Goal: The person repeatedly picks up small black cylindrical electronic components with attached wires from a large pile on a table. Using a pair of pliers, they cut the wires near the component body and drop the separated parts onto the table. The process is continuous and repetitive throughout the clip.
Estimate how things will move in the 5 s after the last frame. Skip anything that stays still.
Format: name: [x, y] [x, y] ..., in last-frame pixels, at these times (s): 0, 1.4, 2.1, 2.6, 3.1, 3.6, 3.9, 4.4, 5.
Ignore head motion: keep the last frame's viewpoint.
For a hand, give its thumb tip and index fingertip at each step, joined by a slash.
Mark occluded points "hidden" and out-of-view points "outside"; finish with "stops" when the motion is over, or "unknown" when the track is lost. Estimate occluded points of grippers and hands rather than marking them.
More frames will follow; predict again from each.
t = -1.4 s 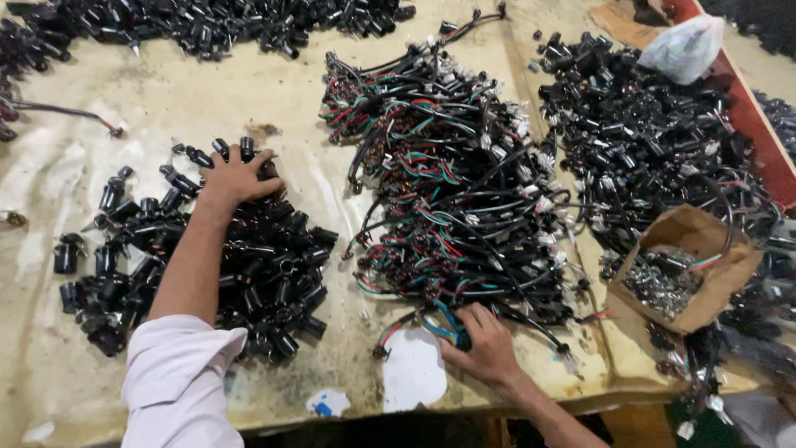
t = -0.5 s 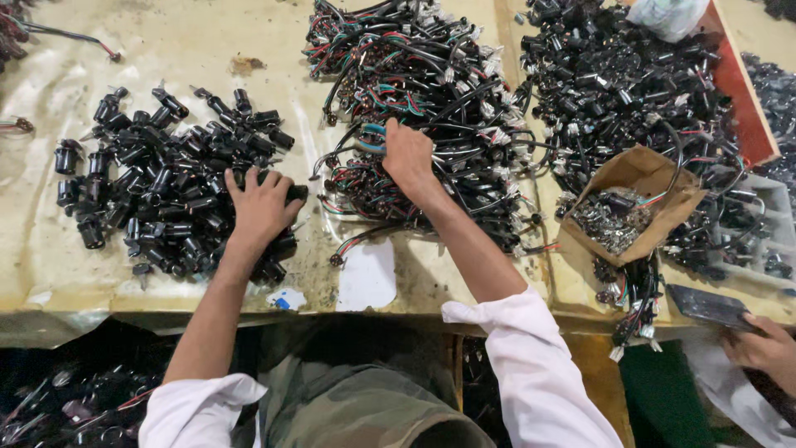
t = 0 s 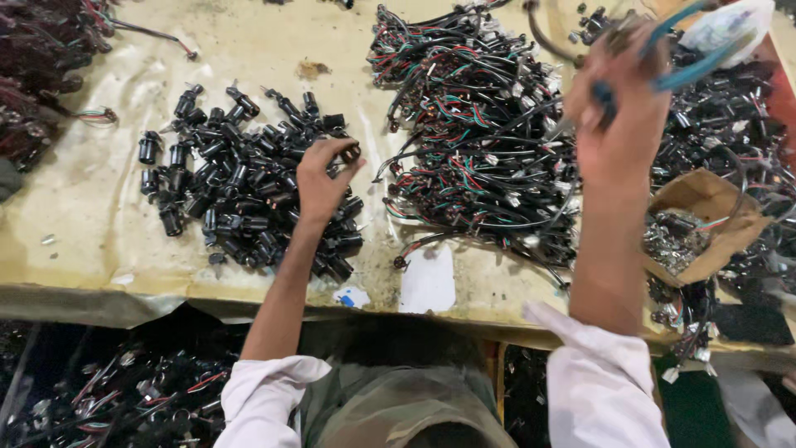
blue-handled pliers: [653, 68] [446, 318] [451, 332] [504, 370] [410, 260] [411, 290] [408, 293] [496, 286] [465, 324]
black cylindrical switch body: [346, 154] [409, 327] [410, 346] [431, 393] [360, 368] stops
black cable with colored leads: [547, 40] [409, 279] [407, 299] [426, 328] [421, 374] [422, 369] [422, 369] [422, 369] hidden
black cylindrical switch body: hidden hidden hidden hidden hidden [336, 214] [347, 229] [373, 278] [411, 343]
black cable with colored leads: [442, 238] [442, 238] [442, 238] [442, 238] [442, 238] [448, 248] [445, 247] [467, 245] [418, 280]
left hand: [361, 164]/[349, 143] [428, 345]/[425, 331] [430, 363]/[421, 351] [460, 407]/[445, 393] [379, 375]/[380, 352] [342, 228]/[342, 221] [363, 239]/[348, 221] [372, 259]/[384, 270] [428, 364]/[435, 346]
right hand: [622, 66]/[619, 66] [422, 324]/[436, 317] [416, 339]/[428, 326] [505, 375]/[476, 384] [403, 268]/[399, 249] [415, 298]/[408, 281] [421, 306]/[408, 285] [460, 281]/[465, 275] [444, 346]/[449, 331]

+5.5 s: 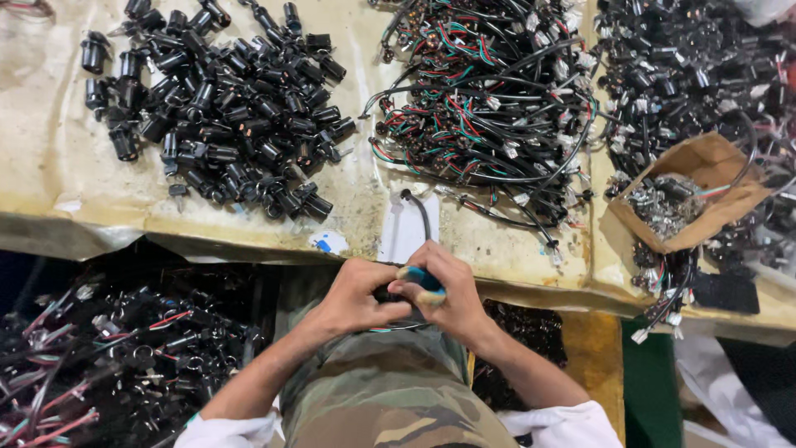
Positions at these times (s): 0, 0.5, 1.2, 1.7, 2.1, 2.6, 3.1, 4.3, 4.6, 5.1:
blue-handled pliers: [422, 283] [497, 332] [517, 245] [644, 351] [476, 148] [486, 178] [488, 195] [402, 234] [408, 240] [431, 280]
black cylindrical switch body: [387, 292] [420, 346] [336, 319] hidden hidden hidden hidden hidden hidden hidden
black cable with colored leads: [424, 221] [439, 262] [410, 323] [418, 323] hidden hidden hidden hidden hidden hidden
black cable with colored leads: hidden hidden [497, 226] [610, 319] hidden hidden hidden hidden hidden hidden
black cylindrical switch body: hidden hidden hidden hidden hidden hidden hidden [364, 225] [378, 239] [388, 297]
black cable with colored leads: hidden hidden hidden hidden hidden hidden hidden hidden [432, 204] [379, 239]
left hand: [407, 307]/[399, 295] [447, 357]/[436, 343] [356, 335]/[353, 328] [379, 335]/[387, 328] [377, 332]/[383, 323] [369, 329]/[377, 317] [321, 197]/[288, 148] [389, 234]/[366, 202] [397, 253]/[394, 235] [408, 323]/[406, 306]
right hand: [392, 287]/[412, 271] [487, 345]/[463, 343] [503, 234]/[513, 222] [626, 326]/[645, 332] [467, 151]/[491, 131] [484, 178]/[494, 164] [466, 199]/[488, 178] [397, 245]/[404, 222] [396, 249]/[405, 227] [395, 294]/[408, 281]

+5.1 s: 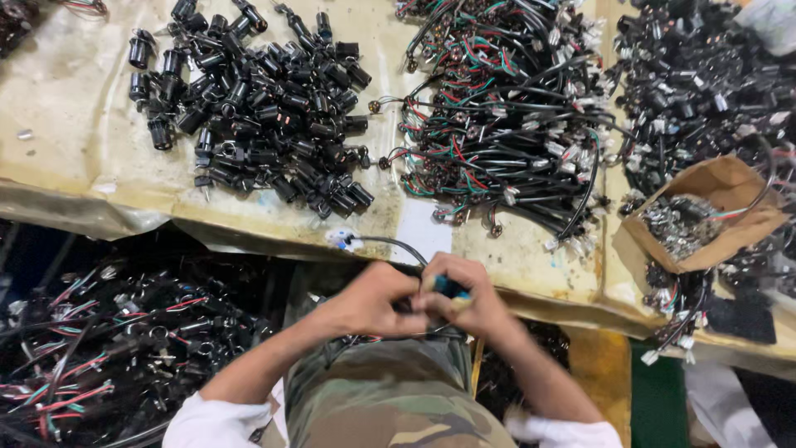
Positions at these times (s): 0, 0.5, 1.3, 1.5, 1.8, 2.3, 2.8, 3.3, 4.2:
blue-handled pliers: [448, 289] [497, 320] [396, 240] [412, 237] [414, 240] [477, 294] [435, 318] [437, 314] [499, 299]
black cylindrical switch body: [403, 302] [422, 346] hidden hidden hidden hidden hidden hidden hidden
black cylindrical switch body: hidden hidden hidden [334, 147] [348, 151] [403, 291] [399, 331] [394, 328] [426, 357]
black cable with colored leads: hidden hidden hidden hidden hidden [454, 255] [400, 242] [383, 257] [406, 283]
left hand: [422, 330]/[420, 313] [446, 358]/[431, 343] [324, 228]/[328, 214] [326, 153]/[332, 133] [343, 162]/[349, 135] [414, 305]/[414, 289] [411, 347]/[410, 330] [412, 348]/[407, 332] [440, 368]/[432, 351]
right hand: [411, 300]/[425, 288] [493, 322]/[468, 330] [399, 239]/[407, 230] [411, 247]/[415, 233] [422, 258]/[424, 233] [433, 291]/[439, 275] [408, 337]/[414, 313] [408, 323]/[417, 313] [503, 290]/[480, 320]

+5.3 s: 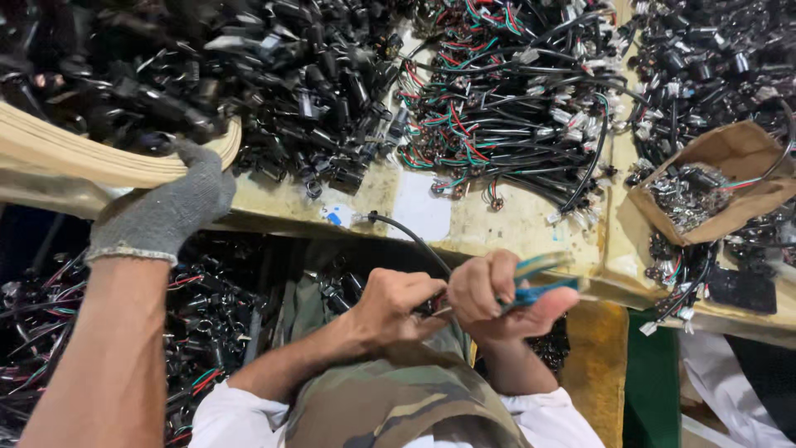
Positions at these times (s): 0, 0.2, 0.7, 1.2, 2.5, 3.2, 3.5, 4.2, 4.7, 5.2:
blue-handled pliers: [535, 285] [541, 291] [515, 291] [457, 207] [475, 151] [456, 166] [436, 200] [439, 201] [438, 202] [424, 203]
black cylindrical switch body: [425, 307] [433, 314] [426, 303] [339, 190] [278, 160] [342, 288] hidden hidden hidden hidden
black cable with colored leads: [417, 239] [421, 243] [417, 229] [398, 204] [350, 186] [413, 293] hidden hidden hidden hidden
black cylindrical switch body: hidden hidden hidden hidden hidden hidden hidden hidden [402, 38] [404, 81]
black cable with colored leads: hidden hidden hidden hidden hidden [526, 89] [489, 156] [499, 150] [500, 148] [493, 144]
left hand: [447, 322]/[447, 294] [444, 328]/[445, 300] [437, 318]/[431, 299] [357, 185]/[354, 173] [327, 161]/[324, 122] [342, 321]/[365, 296] [396, 187]/[393, 171] [440, 92]/[448, 48] [418, 68]/[416, 36] [416, 106]/[412, 70]
right hand: [585, 302]/[511, 299] [586, 307]/[513, 308] [511, 280]/[486, 297] [453, 206]/[470, 211] [456, 141]/[473, 146] [472, 180]/[471, 155] [447, 213]/[448, 190] [442, 205]/[448, 192] [438, 201]/[446, 189] [435, 221]/[434, 192]

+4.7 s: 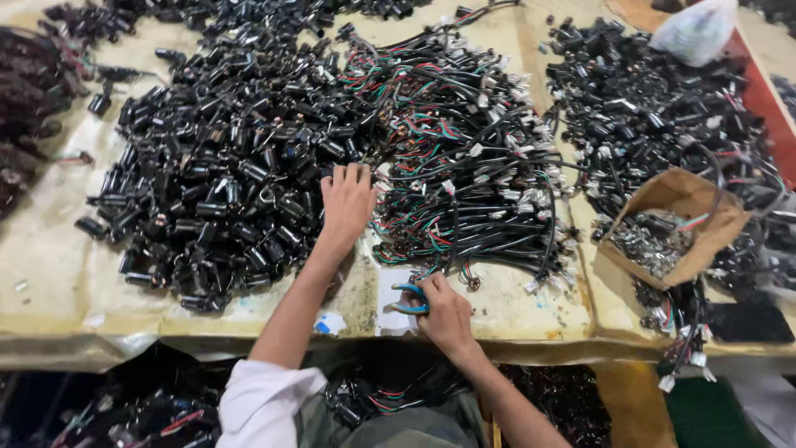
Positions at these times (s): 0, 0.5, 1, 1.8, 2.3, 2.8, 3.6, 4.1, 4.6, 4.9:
blue-handled pliers: [412, 300] [402, 303] [418, 305] [436, 359] [479, 379] [432, 244] [510, 232] [413, 310] [412, 315] [428, 368]
black cylindrical switch body: [354, 178] [352, 212] [368, 292] [400, 397] [417, 431] [351, 410] hidden hidden hidden hidden
black cable with colored leads: [453, 243] [448, 240] [442, 253] [368, 345] [409, 389] [446, 429] hidden hidden hidden hidden
black cylindrical switch body: hidden hidden hidden hidden hidden hidden [332, 259] [333, 312] [352, 320] [377, 369]
black cable with colored leads: hidden hidden hidden hidden hidden hidden hidden [454, 257] [442, 273] [396, 261]
left hand: [372, 196]/[365, 175] [366, 228]/[357, 203] [385, 314]/[388, 294] [414, 414]/[412, 390] [436, 442]/[427, 424] [367, 428]/[378, 406] [341, 271]/[339, 255] [356, 320]/[341, 307] [361, 319]/[367, 319] [395, 383]/[393, 362]
right hand: [412, 299]/[416, 287] [415, 318]/[408, 292] [413, 313]/[417, 297] [401, 397]/[410, 379] [481, 380]/[458, 403] [428, 241]/[442, 234] [483, 214]/[486, 219] [416, 323]/[416, 299] [411, 320]/[419, 308] [411, 364]/[413, 349]

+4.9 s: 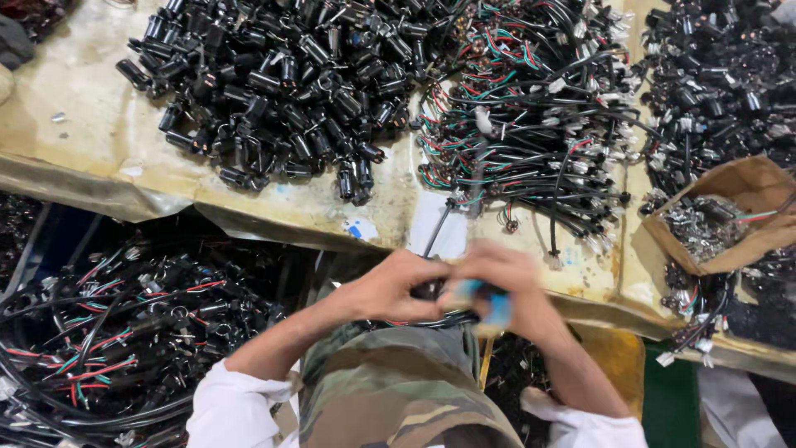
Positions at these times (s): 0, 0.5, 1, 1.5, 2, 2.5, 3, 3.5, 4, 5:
blue-handled pliers: [485, 302] [552, 319] [519, 274] [541, 239] [448, 218] [602, 286] [443, 240] [458, 254] [455, 281] [491, 91]
black cylindrical switch body: [425, 290] [434, 337] [360, 360] [365, 324] hidden hidden hidden hidden hidden hidden
black cable with colored leads: [479, 187] [436, 262] [441, 321] [434, 330] hidden hidden hidden hidden hidden hidden
black cylindrical switch body: hidden hidden hidden hidden [366, 141] [394, 187] [389, 222] [423, 247] [419, 286] [374, 314]
black cable with colored leads: hidden hidden hidden [483, 231] [517, 243] [551, 192] [517, 195] [515, 198] [429, 224] [434, 328]
left hand: [442, 307]/[443, 288] [450, 344]/[442, 327] [387, 377]/[393, 363] [376, 349]/[394, 328] [378, 162]/[381, 136] [387, 177]/[408, 169] [393, 227]/[398, 208] [435, 263]/[444, 244] [435, 306]/[432, 289] [386, 333]/[403, 304]
right hand: [466, 295]/[475, 282] [582, 345]/[520, 327] [497, 241]/[505, 250] [523, 218]/[513, 206] [446, 227]/[456, 203] [527, 252]/[537, 237] [445, 252]/[448, 229] [456, 258]/[457, 241] [427, 285]/[441, 275] [475, 96]/[486, 87]

